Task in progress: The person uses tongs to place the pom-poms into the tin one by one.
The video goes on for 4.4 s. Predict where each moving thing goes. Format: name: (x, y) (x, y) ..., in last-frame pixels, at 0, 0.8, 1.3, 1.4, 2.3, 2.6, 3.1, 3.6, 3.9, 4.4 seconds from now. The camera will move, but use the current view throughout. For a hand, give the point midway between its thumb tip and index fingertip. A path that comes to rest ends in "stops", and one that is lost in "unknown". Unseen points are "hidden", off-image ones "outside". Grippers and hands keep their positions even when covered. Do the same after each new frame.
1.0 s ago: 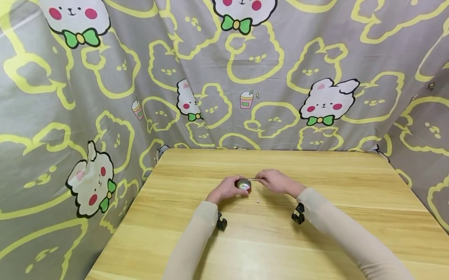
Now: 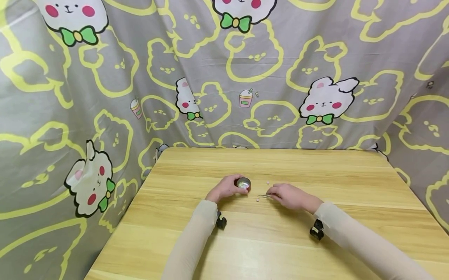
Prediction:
small metal tongs: (268, 195) (269, 198) (269, 197) (269, 197) (272, 194) (275, 192) (279, 194) stops
tiny pale pom-pom: (257, 200) (259, 200) (260, 199) (261, 199) (268, 198) stops
right hand: (269, 198) (270, 201) (271, 200) (272, 200) (275, 196) (277, 196) (282, 198) stops

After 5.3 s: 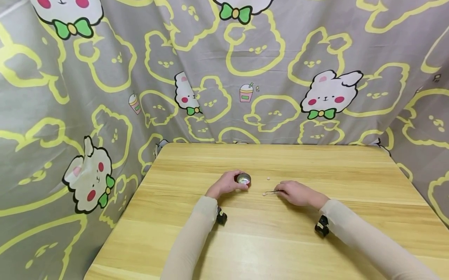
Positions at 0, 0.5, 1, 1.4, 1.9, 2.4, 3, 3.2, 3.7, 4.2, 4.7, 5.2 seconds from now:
small metal tongs: (274, 191) (275, 191) (276, 188) (273, 182) (265, 176) (257, 175) (256, 173) (258, 170) (275, 171) (278, 175) stops
tiny pale pom-pom: (265, 194) (265, 194) (267, 190) (264, 183) (255, 176) (248, 176) hidden hidden hidden hidden hidden hidden
right hand: (276, 195) (278, 194) (279, 190) (276, 184) (267, 177) (260, 176) (258, 174) (261, 174) (277, 173) (280, 178) stops

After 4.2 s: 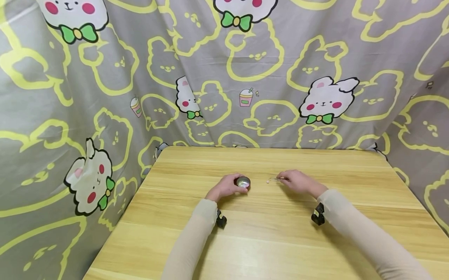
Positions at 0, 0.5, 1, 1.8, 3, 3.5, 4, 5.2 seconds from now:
small metal tongs: (277, 179) (277, 181) (277, 180) (278, 179) (279, 179) (279, 177) (276, 177) (258, 180)
tiny pale pink pom-pom: (267, 182) (267, 182) (267, 182) (270, 181) (271, 181) (270, 178) (267, 177) (249, 182)
right hand: (279, 181) (278, 183) (278, 183) (280, 182) (281, 182) (282, 179) (278, 179) (260, 183)

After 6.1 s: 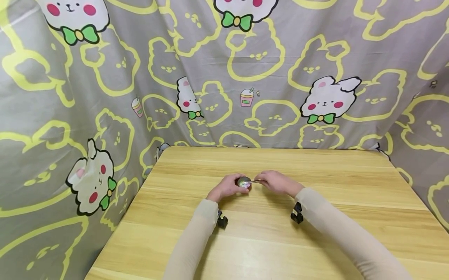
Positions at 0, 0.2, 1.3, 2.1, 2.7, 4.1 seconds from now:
small metal tongs: (256, 181) (255, 181) (266, 173) (295, 171) (309, 180) (310, 184)
right hand: (258, 183) (257, 183) (267, 175) (299, 175) (311, 183) (313, 189)

